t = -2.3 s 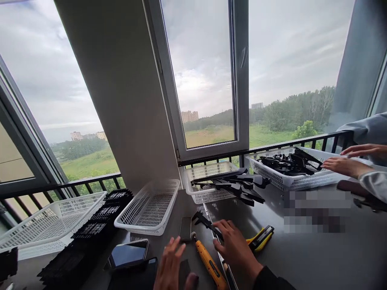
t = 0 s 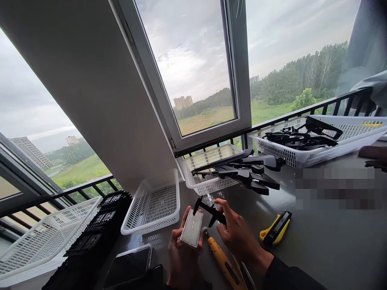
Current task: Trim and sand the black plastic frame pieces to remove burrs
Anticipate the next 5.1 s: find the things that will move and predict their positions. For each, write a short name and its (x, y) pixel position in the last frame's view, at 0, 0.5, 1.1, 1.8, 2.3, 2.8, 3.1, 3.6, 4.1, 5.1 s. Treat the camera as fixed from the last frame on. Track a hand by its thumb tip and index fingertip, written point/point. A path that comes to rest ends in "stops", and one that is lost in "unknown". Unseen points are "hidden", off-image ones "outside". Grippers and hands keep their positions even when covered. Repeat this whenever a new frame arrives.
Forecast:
small rectangular silver case: (192, 228) (197, 235) (196, 235) (194, 234) (194, 233) (194, 233) (195, 232) (195, 233) (195, 243) (197, 246)
left hand: (185, 227)/(189, 206) (190, 232)/(197, 210) (189, 232)/(197, 211) (187, 231)/(196, 210) (186, 231)/(195, 208) (187, 232)/(196, 211) (187, 233)/(196, 211) (188, 232)/(195, 209) (186, 221)/(193, 217) (191, 221)/(191, 229)
right hand: (223, 225)/(213, 204) (223, 226)/(210, 208) (218, 225)/(206, 209) (216, 222)/(206, 208) (215, 219)/(205, 208) (213, 218)/(206, 209) (212, 217)/(207, 209) (214, 217)/(208, 210) (212, 221)/(207, 216) (212, 224)/(205, 222)

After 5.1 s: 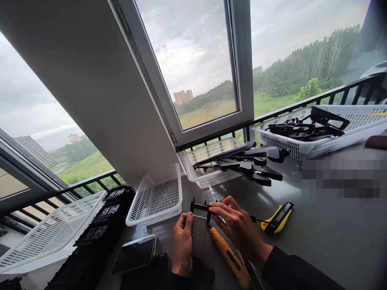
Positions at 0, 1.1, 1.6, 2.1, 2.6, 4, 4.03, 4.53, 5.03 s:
black caliper: (215, 210) (213, 218) (212, 223) (211, 227) (209, 228) (209, 222) (209, 221) (149, 207) (152, 215)
small rectangular silver case: (199, 235) (197, 236) (196, 246) (194, 253) (193, 255) (198, 253) (198, 253) (163, 226) (156, 226)
left hand: (193, 212)/(194, 220) (193, 211)/(189, 210) (188, 210)/(195, 212) (178, 209)/(200, 215) (178, 210)/(202, 212) (197, 227)/(212, 236) (198, 228)/(212, 235) (155, 221)/(156, 213) (166, 217)/(162, 212)
right hand: (213, 214)/(207, 213) (209, 221)/(205, 222) (205, 227)/(200, 227) (204, 232)/(199, 230) (206, 231)/(203, 232) (217, 223)/(215, 221) (217, 222)/(214, 220) (216, 217)/(209, 207) (216, 219)/(210, 218)

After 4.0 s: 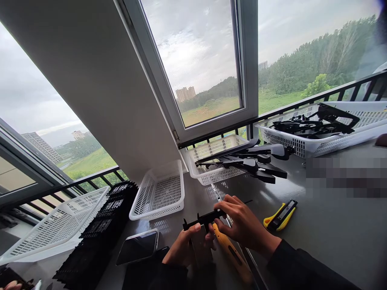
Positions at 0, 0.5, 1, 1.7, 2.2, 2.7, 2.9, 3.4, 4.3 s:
black caliper: (211, 217) (152, 202) (155, 209) (194, 221) (207, 213) (213, 226) (206, 251) (212, 231) (212, 207)
small rectangular silver case: (200, 247) (166, 220) (158, 220) (203, 227) (219, 217) (238, 218) (234, 235) (237, 224) (231, 210)
left hand: (201, 223)/(214, 231) (158, 215)/(159, 208) (168, 212)/(164, 207) (219, 222)/(198, 205) (220, 224)/(213, 204) unknown
right hand: (219, 218)/(216, 216) (218, 213)/(212, 203) (218, 215)/(212, 214) (205, 228)/(196, 216) (210, 229)/(202, 218) (226, 232)/(225, 237) (229, 262)/(227, 257) (225, 247)/(226, 244) (217, 217)/(224, 224)

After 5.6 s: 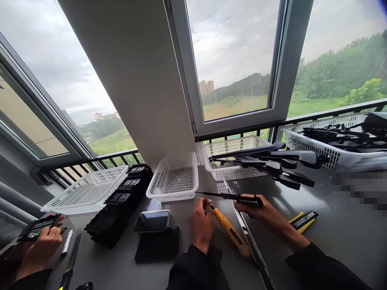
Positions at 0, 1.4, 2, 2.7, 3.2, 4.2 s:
small rectangular silver case: (249, 202) (256, 202) (252, 205) (252, 206) (256, 205) (267, 214)
left hand: (208, 204)/(212, 204) (199, 197)/(197, 200) (196, 199)/(195, 199) (195, 197)/(194, 198) (197, 198)/(195, 198) (206, 199)/(207, 199)
right hand: (234, 206)/(239, 212) (242, 206)/(244, 211) (238, 212)/(246, 216) (238, 215)/(249, 218) (242, 205)/(241, 209) (252, 197)/(245, 205)

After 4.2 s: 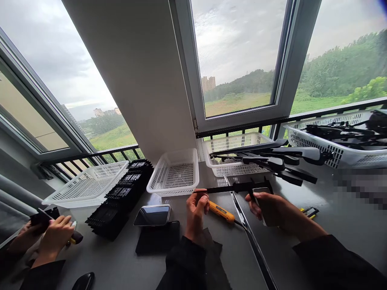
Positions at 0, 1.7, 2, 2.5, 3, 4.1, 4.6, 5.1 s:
black caliper: (236, 188) (215, 192) (215, 191) (203, 188) (219, 207) (233, 221) (226, 217) (225, 218)
small rectangular silver case: (267, 209) (233, 209) (236, 207) (220, 228) stops
left hand: (206, 194)/(207, 194) (204, 191)/(203, 197) (205, 191)/(204, 188) (185, 187)/(186, 187) (204, 191)/(207, 194) (201, 218)/(200, 220) (202, 194)/(202, 199) (204, 197)/(205, 200)
right hand: (252, 193)/(245, 200) (225, 202)/(227, 206) (229, 197)/(226, 201) (215, 230)/(220, 234) (226, 199)/(220, 201) (221, 207)/(218, 205) (220, 214)/(215, 212) (219, 215)/(214, 211)

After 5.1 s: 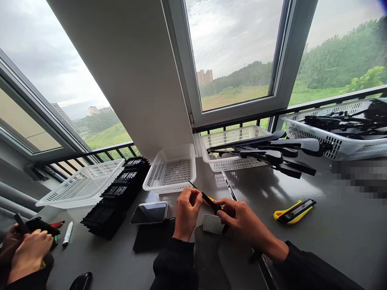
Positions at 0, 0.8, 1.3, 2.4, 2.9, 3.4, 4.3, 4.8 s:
black caliper: (223, 213) (222, 215) (234, 233) (231, 235) (237, 240) (226, 244) (224, 250) (232, 248)
left hand: (201, 193)/(202, 196) (202, 194)/(201, 203) (223, 205)/(217, 215) (220, 204)/(217, 214) (220, 206)/(216, 216) (219, 204)/(217, 209) stops
right hand: (216, 211)/(211, 207) (216, 213)/(211, 209) (219, 207)/(226, 219) (221, 201)/(229, 216) (222, 203)/(227, 217) (222, 204)/(225, 218) (220, 207)/(224, 220) (219, 203)/(224, 220)

